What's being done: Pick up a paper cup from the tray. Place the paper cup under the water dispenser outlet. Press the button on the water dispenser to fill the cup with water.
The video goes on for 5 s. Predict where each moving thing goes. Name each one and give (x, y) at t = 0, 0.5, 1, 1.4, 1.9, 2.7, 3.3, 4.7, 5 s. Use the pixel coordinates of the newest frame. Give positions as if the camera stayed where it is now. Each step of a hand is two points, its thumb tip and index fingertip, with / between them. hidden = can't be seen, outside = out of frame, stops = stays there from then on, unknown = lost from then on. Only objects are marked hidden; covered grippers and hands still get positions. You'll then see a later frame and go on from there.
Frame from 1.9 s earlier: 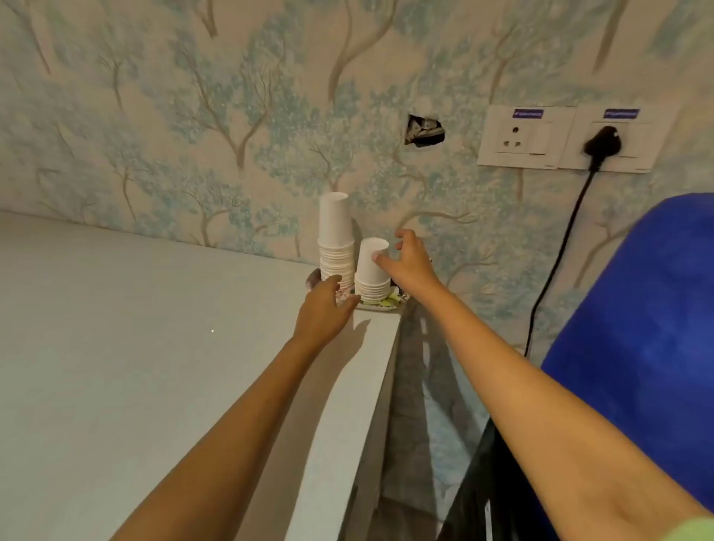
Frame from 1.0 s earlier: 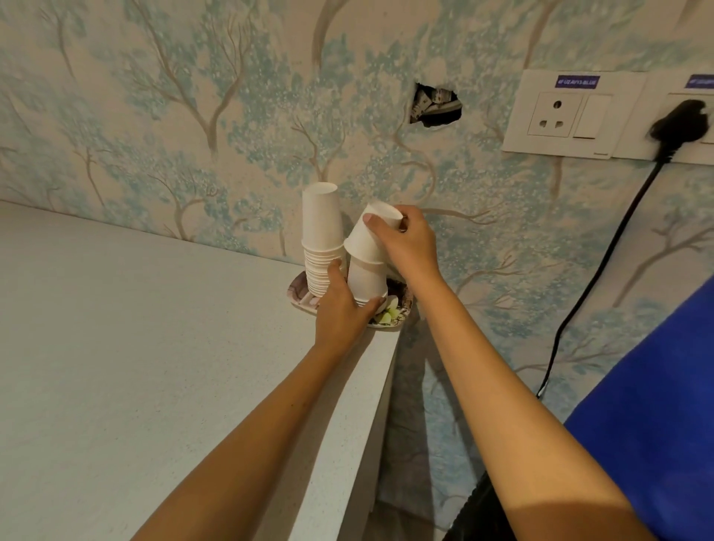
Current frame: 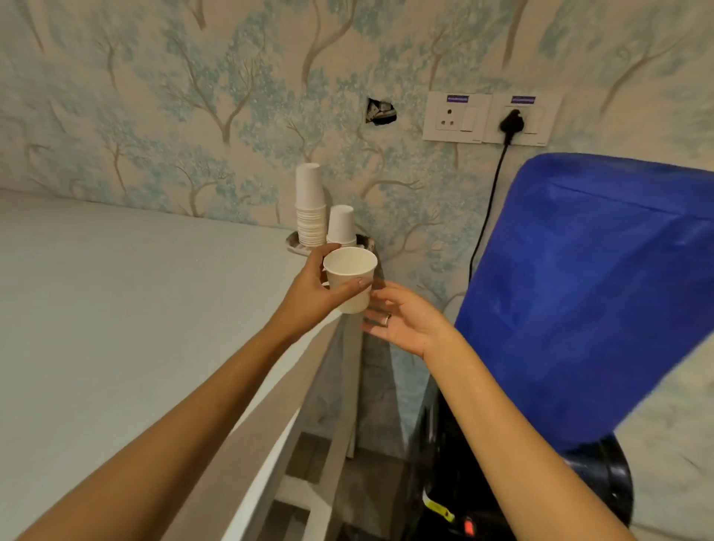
white paper cup: (350, 278) (525, 414) outside outside outside outside stops
left hand: (369, 285)/(349, 249) (555, 449)/(525, 374) outside outside outside (498, 533)/(484, 499) (494, 530)/(506, 459) stops
right hand: (370, 301)/(362, 285) (522, 453)/(522, 405) outside outside outside outside outside/(561, 493) (509, 530)/(556, 500) (511, 529)/(556, 500)

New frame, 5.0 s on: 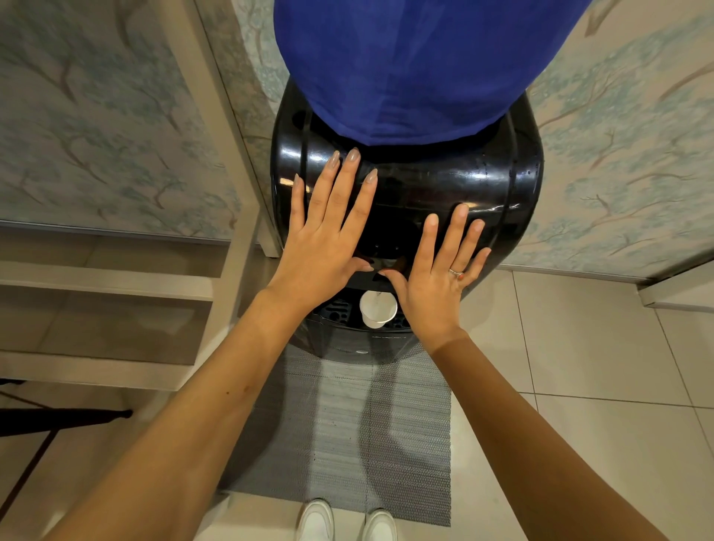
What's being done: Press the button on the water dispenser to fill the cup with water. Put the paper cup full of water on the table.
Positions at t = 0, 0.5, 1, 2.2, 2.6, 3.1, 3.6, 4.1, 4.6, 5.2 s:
white paper cup: (378, 309) (378, 309) (378, 309) (378, 309) (379, 312) (387, 321) (525, 149) hidden hidden hidden
left hand: (366, 263)/(367, 170) (366, 263)/(368, 170) (366, 263)/(368, 171) (376, 329)/(363, 296) (376, 328)/(371, 303) (385, 345)/(380, 302) (584, 163)/(509, 50) unknown
right hand: (384, 263)/(437, 216) (384, 263)/(436, 215) (383, 265)/(438, 217) (377, 331)/(396, 297) (376, 331)/(385, 301) (387, 348)/(400, 300) (533, 209)/(620, 16) unknown

